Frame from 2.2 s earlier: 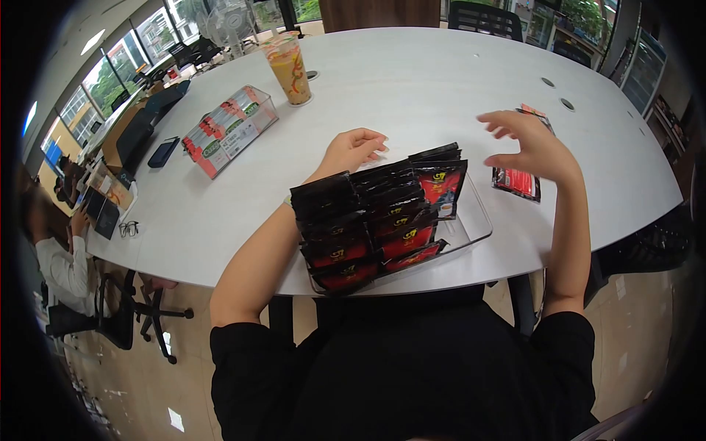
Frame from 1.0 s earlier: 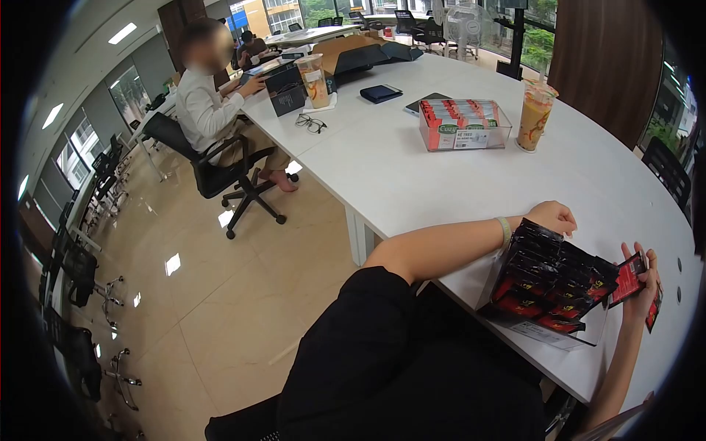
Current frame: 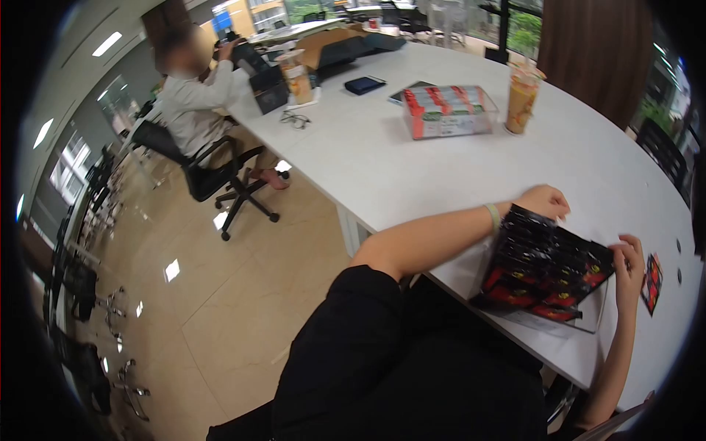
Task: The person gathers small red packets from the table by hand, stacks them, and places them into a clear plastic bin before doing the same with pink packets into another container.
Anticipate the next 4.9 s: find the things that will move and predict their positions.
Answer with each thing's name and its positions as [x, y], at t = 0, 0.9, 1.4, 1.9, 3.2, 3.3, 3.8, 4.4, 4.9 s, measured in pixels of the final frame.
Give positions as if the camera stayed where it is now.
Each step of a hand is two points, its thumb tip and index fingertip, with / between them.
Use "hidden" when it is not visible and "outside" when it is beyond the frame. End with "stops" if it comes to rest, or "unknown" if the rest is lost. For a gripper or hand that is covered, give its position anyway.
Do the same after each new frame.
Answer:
red and black coffee packet: [604, 265] [618, 279] [582, 298] [596, 283] [577, 260] [579, 267] [587, 275] stops
right hand: [615, 250]/[613, 251] [644, 247]/[630, 268] [584, 273]/[612, 271] [602, 291]/[615, 280] [588, 278]/[597, 265] [585, 284]/[596, 250] [589, 290]/[603, 264] [590, 284]/[598, 238] [619, 264]/[642, 224]

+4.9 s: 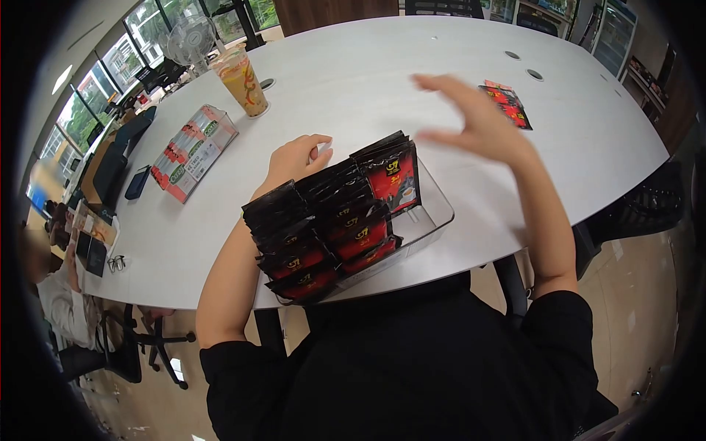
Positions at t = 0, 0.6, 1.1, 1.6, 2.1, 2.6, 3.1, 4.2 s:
red and black coffee packet: [511, 109] [504, 129] [463, 102] [388, 183] [397, 202] stops
red and black coffee packet: hidden hidden hidden [490, 105] [496, 110] [499, 112] [497, 92] [366, 149]
left hand: [328, 153]/[327, 144] [327, 154]/[326, 144] [329, 153]/[326, 142] [327, 153]/[325, 144] [330, 155]/[328, 142] [330, 153]/[326, 142] [330, 153]/[326, 142] [344, 137]/[351, 152]
right hand: [425, 137]/[417, 78] [510, 135]/[495, 112] [480, 114]/[482, 69] [415, 179]/[382, 131] [442, 119]/[441, 83] [497, 102]/[519, 100] [497, 85]/[502, 82] [405, 181]/[375, 175]

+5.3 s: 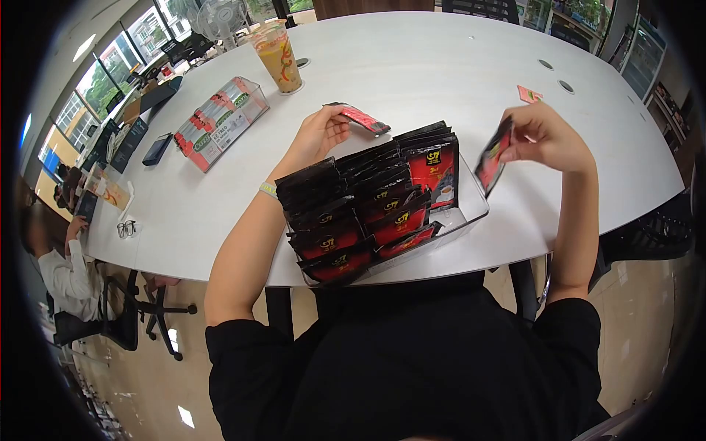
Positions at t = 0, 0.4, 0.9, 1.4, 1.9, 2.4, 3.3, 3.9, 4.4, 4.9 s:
red and black coffee packet: [494, 155] [436, 145] [437, 187] [434, 179] [435, 180] [435, 180] hidden hidden hidden hidden
red and black coffee packet: [360, 118] [363, 119] [364, 120] [365, 120] [366, 60] [411, 101] [460, 157] [445, 153] [441, 152] [447, 147]
left hand: [339, 106]/[344, 115] [340, 107]/[347, 117] [343, 107]/[348, 118] [345, 108]/[349, 118] [325, 62]/[345, 74] [370, 123]/[381, 119] [327, 110]/[326, 111] [284, 113]/[273, 101] [281, 120]/[261, 103] [292, 126]/[271, 109]
right hand: [501, 164]/[504, 153] [460, 161]/[450, 102] [451, 186]/[423, 114] [445, 184]/[419, 125] [457, 100]/[459, 66] [428, 127]/[417, 94] [453, 193]/[441, 162] [433, 185]/[423, 160] [434, 183]/[420, 166] [455, 187]/[416, 143]

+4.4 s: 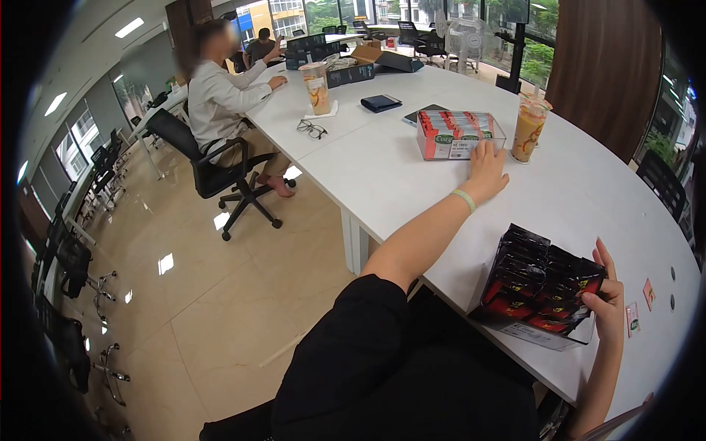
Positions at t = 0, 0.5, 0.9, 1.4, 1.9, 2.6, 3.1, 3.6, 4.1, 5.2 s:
red and black coffee packet: [580, 287] [584, 287] [626, 222] stops
clear bin of red coffee packets: [537, 289] [537, 289] [537, 289] [537, 289] [541, 288] [581, 222] [607, 214] stops
clear bin of pink tea packets: [460, 135] [460, 135] [460, 135] [460, 135] [460, 135] [479, 154] [528, 210] [536, 221] stops
pink Cozy tea packet: [632, 320] [632, 320] [632, 320] [632, 320] [632, 320] [632, 320] [632, 320] [631, 312] [638, 268] [642, 277]
pink Cozy tea packet: [649, 293] [649, 293] [649, 293] [649, 293] [649, 293] [649, 293] [649, 293] [649, 293] hidden [646, 272]
left hand: [506, 177]/[502, 153] [507, 187]/[501, 162] [508, 186]/[502, 164] [508, 186]/[503, 166] [506, 174]/[500, 153] [507, 159]/[497, 161] [557, 225]/[539, 225] [565, 241]/[555, 236] [567, 238]/[551, 227] [552, 224]/[559, 205]
right hand: [583, 300]/[581, 284] [583, 313]/[589, 269] [574, 320]/[596, 260] [540, 378]/[585, 281] [549, 340]/[559, 325] [596, 255]/[606, 244] [641, 279]/[653, 264] [627, 320]/[638, 308] [636, 273]/[636, 260] [638, 267]/[644, 281]

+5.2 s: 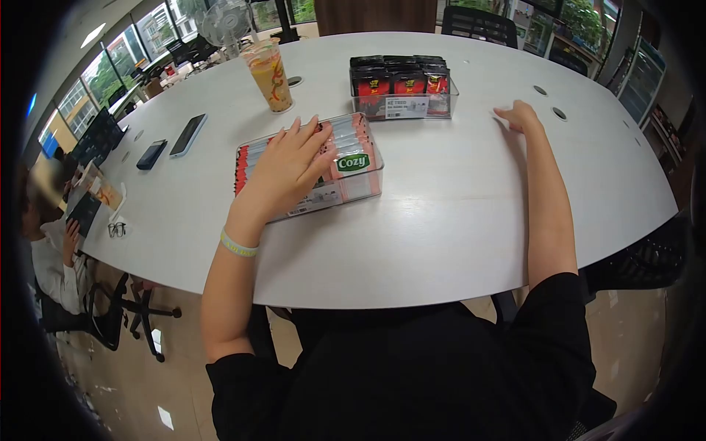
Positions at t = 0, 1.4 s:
pink Cozy tea packet: [503, 118] [339, 91]
pink Cozy tea packet: [506, 110] [348, 86]
right hand: [493, 111]/[511, 118] [375, 87]/[367, 69]

